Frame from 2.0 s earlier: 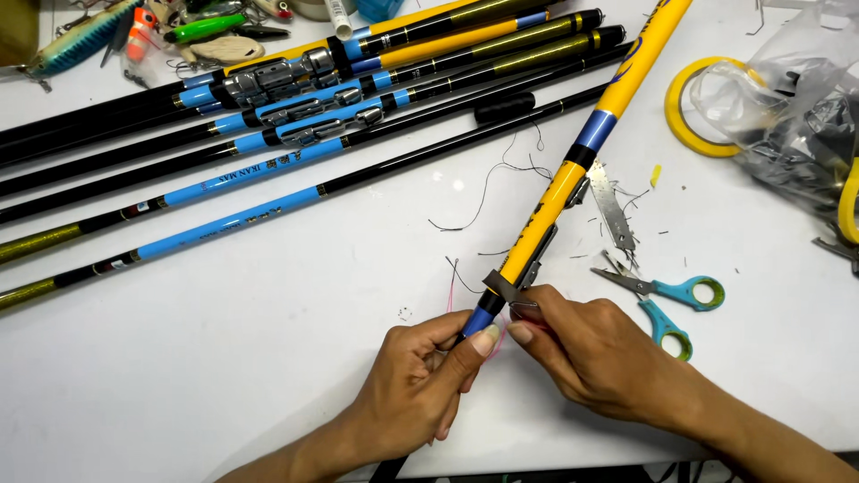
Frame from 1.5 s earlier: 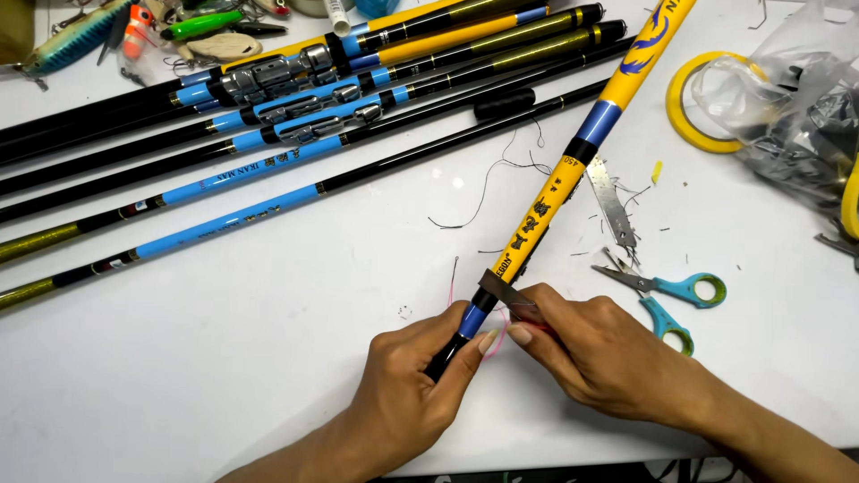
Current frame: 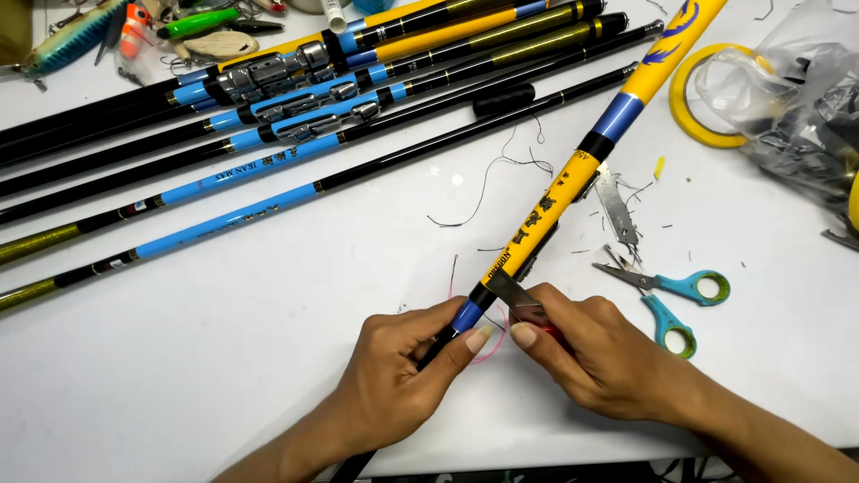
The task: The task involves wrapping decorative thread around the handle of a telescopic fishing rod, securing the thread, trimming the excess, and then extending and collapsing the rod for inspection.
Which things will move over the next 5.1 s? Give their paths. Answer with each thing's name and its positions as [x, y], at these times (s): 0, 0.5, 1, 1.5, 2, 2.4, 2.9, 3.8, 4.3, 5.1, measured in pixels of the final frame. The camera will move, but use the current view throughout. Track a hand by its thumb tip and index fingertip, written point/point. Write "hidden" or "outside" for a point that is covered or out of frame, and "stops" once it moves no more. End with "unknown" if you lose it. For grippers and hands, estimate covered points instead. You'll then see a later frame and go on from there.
yellow and black telescopic fishing rod: [540, 219] [540, 226] [538, 228] [540, 221] [528, 219] [529, 218] [527, 223] stops
red utility knife: [537, 318] [532, 314] [573, 305] [552, 320] [522, 302] [524, 302] [518, 306] [513, 311] [515, 312] [535, 318]
left hand: [483, 333]/[464, 358] [477, 328]/[466, 289] [477, 334]/[474, 333] [475, 332]/[468, 316] [471, 331]/[455, 316] [470, 330]/[451, 314] [470, 326]/[463, 311] [473, 330]/[455, 315] [472, 332]/[456, 318] [472, 334]/[458, 321]
right hand: [521, 334]/[544, 340] [515, 335]/[542, 339] [540, 317]/[544, 296] [526, 330]/[506, 304] [521, 314]/[544, 339] [524, 320]/[544, 338] [516, 311]/[510, 291] [510, 309]/[522, 296] [516, 314]/[521, 307] [518, 320]/[529, 308]

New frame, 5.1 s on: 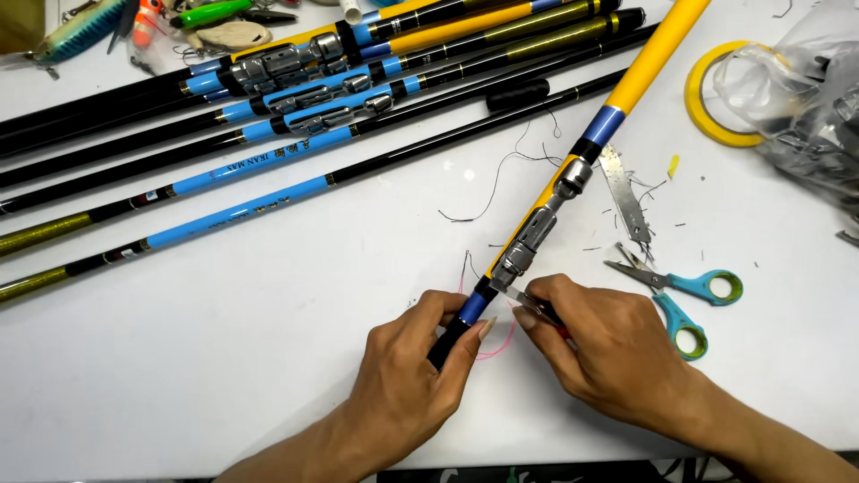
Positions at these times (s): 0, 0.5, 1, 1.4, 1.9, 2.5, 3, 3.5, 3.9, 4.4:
yellow and black telescopic fishing rod: [536, 219] [537, 224] [533, 218] [540, 217] [547, 224] [556, 222] [562, 225] [566, 226] [547, 212] [533, 217]
red utility knife: [545, 313] [537, 316] [537, 310] [542, 311] [555, 318] [560, 320] [554, 314] [560, 318] [635, 266] [757, 227]
left hand: [482, 327]/[468, 315] [476, 327]/[471, 315] [477, 321]/[462, 308] [483, 327]/[477, 319] [489, 335]/[483, 325] [485, 335]/[488, 336] [493, 340]/[492, 330] [489, 343]/[495, 337] [485, 329]/[474, 310] [483, 324]/[462, 318]
right hand: [527, 314]/[539, 302] [521, 324]/[536, 318] [520, 314]/[530, 307] [525, 313]/[535, 302] [524, 323]/[548, 329] [535, 325]/[542, 328] [540, 329]/[551, 335] [540, 333]/[579, 346] [644, 280]/[607, 266] [718, 210]/[768, 170]

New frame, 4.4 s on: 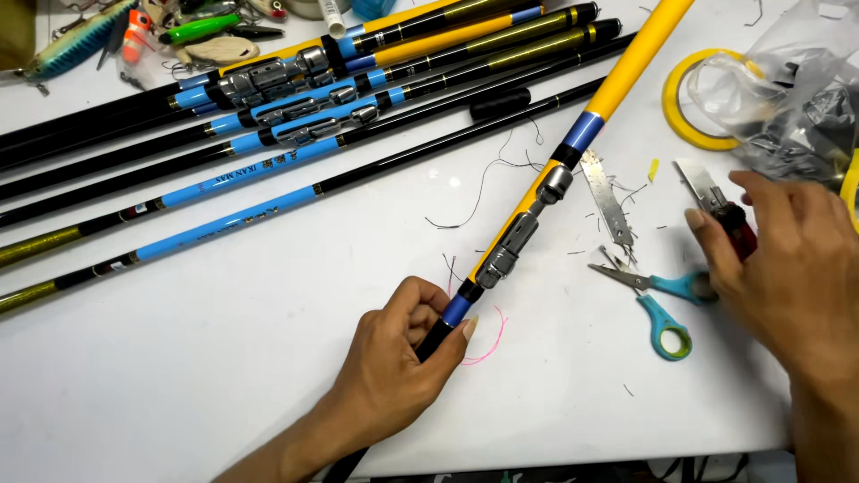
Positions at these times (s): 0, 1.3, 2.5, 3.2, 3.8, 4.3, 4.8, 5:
yellow and black telescopic fishing rod: [515, 223] [510, 225] [483, 219] [491, 216] [502, 217] [502, 225] stops
red utility knife: [734, 228] [722, 233] [722, 233] [738, 259] [746, 246] [550, 341] [529, 341] [529, 340]
left hand: [469, 328]/[448, 323] [467, 323]/[440, 253] [418, 290]/[424, 299] [437, 302]/[441, 308] [440, 304]/[453, 315] [437, 313]/[457, 324] stops
right hand: [697, 213]/[742, 173] [618, 256]/[591, 239] [677, 253]/[676, 236] [726, 224]/[747, 198] [711, 242]/[725, 203] [531, 359]/[541, 313] [507, 363]/[526, 319] [507, 361]/[526, 317]

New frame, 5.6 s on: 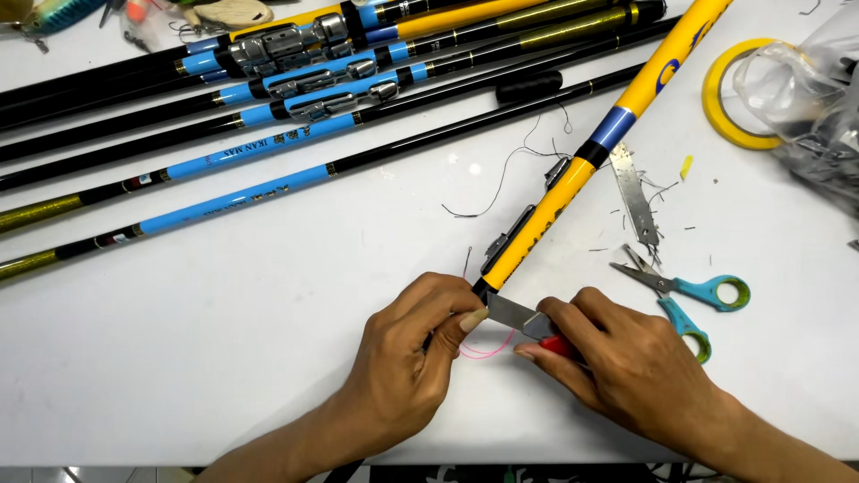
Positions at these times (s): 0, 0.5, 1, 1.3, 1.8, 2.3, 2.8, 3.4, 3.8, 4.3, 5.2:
yellow and black telescopic fishing rod: [538, 224] [538, 222] [525, 214] [529, 217] [585, 265] [550, 286] [544, 279] [409, 170] [298, 52] [277, 59] [259, 67]
red utility knife: [554, 341] [575, 330] [727, 279] [771, 269] [787, 285] stops
left hand: [468, 311]/[483, 320] [462, 312]/[481, 325] [424, 263]/[444, 271] [490, 316]/[437, 220] [506, 353]/[512, 269] [422, 371]/[422, 337] [171, 333]/[160, 323] [140, 230]/[140, 193] [96, 114]/[92, 95] [91, 109]/[91, 94] [205, 99]/[190, 78]
right hand: [524, 352]/[549, 315] [537, 345]/[566, 304] [689, 267]/[711, 265] [736, 262]/[761, 231] [657, 241]/[680, 178] [639, 250]/[675, 236] [667, 265]/[672, 225] [637, 161]/[624, 119] outside [480, 8]/outside [475, 28]/[469, 6]

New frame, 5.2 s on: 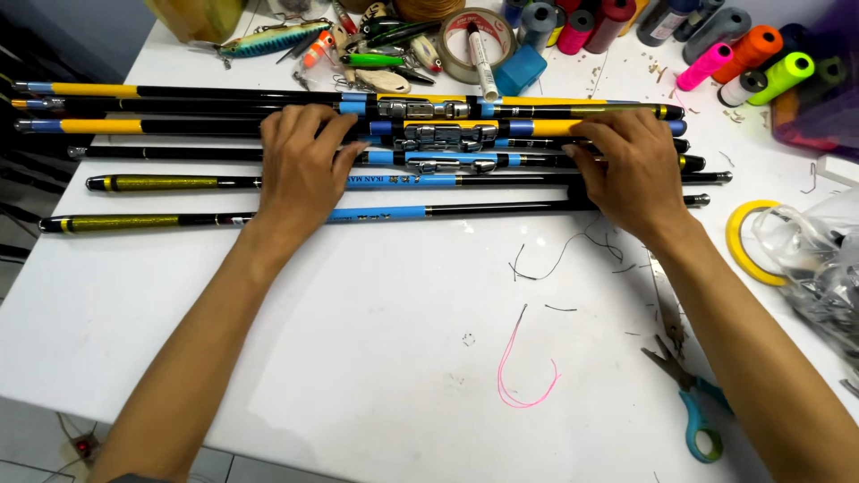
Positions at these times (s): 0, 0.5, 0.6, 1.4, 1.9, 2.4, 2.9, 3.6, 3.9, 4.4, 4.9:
blue and black telescopic fishing rod: [376, 213] [374, 213] [374, 215] [392, 215] [414, 226] [449, 244] [464, 262] [464, 278] [465, 279] [480, 261] [532, 241]
black and metal reel seat: hidden hidden hidden hidden hidden hidden hidden hidden hidden outside [814, 293]
left hand: [361, 140]/[356, 123] [359, 232]/[344, 204] [355, 226]/[348, 207] [361, 226]/[357, 213] [375, 240]/[376, 221] [417, 276]/[420, 252] [438, 292]/[443, 272] [437, 303]/[443, 282] [436, 304]/[444, 280] [445, 289]/[453, 263] [508, 286]/[521, 256]
right hand: [572, 144]/[573, 129] [621, 242]/[626, 226] [654, 263]/[659, 248] [694, 267]/[711, 236] [549, 312]/[535, 283] [788, 251]/[782, 244] outside/[834, 258] [840, 255]/[829, 252] outside/[838, 228] outside outside/[852, 262]

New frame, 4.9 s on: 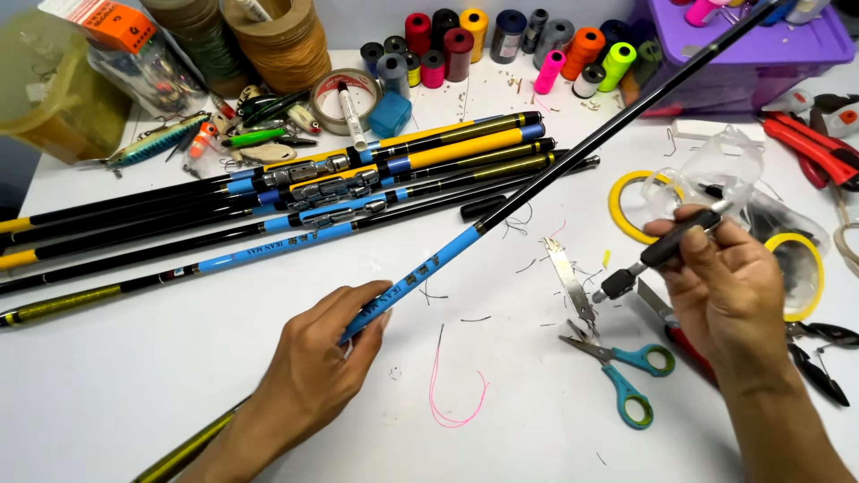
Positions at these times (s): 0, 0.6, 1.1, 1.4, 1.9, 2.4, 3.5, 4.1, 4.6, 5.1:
blue and black telescopic fishing rod: [432, 264] [585, 275] [621, 271] [600, 279] [599, 281] [602, 284] [603, 291] [601, 291] [595, 281] [580, 272]
black and metal reel seat: [660, 251] [591, 286] [627, 280] [584, 299] [571, 312] [574, 315] [577, 330] [586, 324] [556, 309] [554, 293]
left hand: [384, 319]/[391, 288] [506, 343]/[524, 306] [486, 359]/[465, 369] [471, 359]/[460, 370] [469, 369]/[452, 381] [475, 374]/[447, 399] [499, 338]/[538, 364] [532, 354]/[551, 391] [542, 356]/[551, 360] [560, 335]/[568, 300]
right hand: [691, 232]/[682, 216] [581, 283]/[552, 280] [640, 264]/[607, 261] [596, 278]/[562, 275] [585, 288]/[554, 289] [591, 293]/[559, 295] [594, 308]/[562, 309] [595, 304]/[544, 276] [584, 294]/[560, 283] [579, 280]/[553, 264]

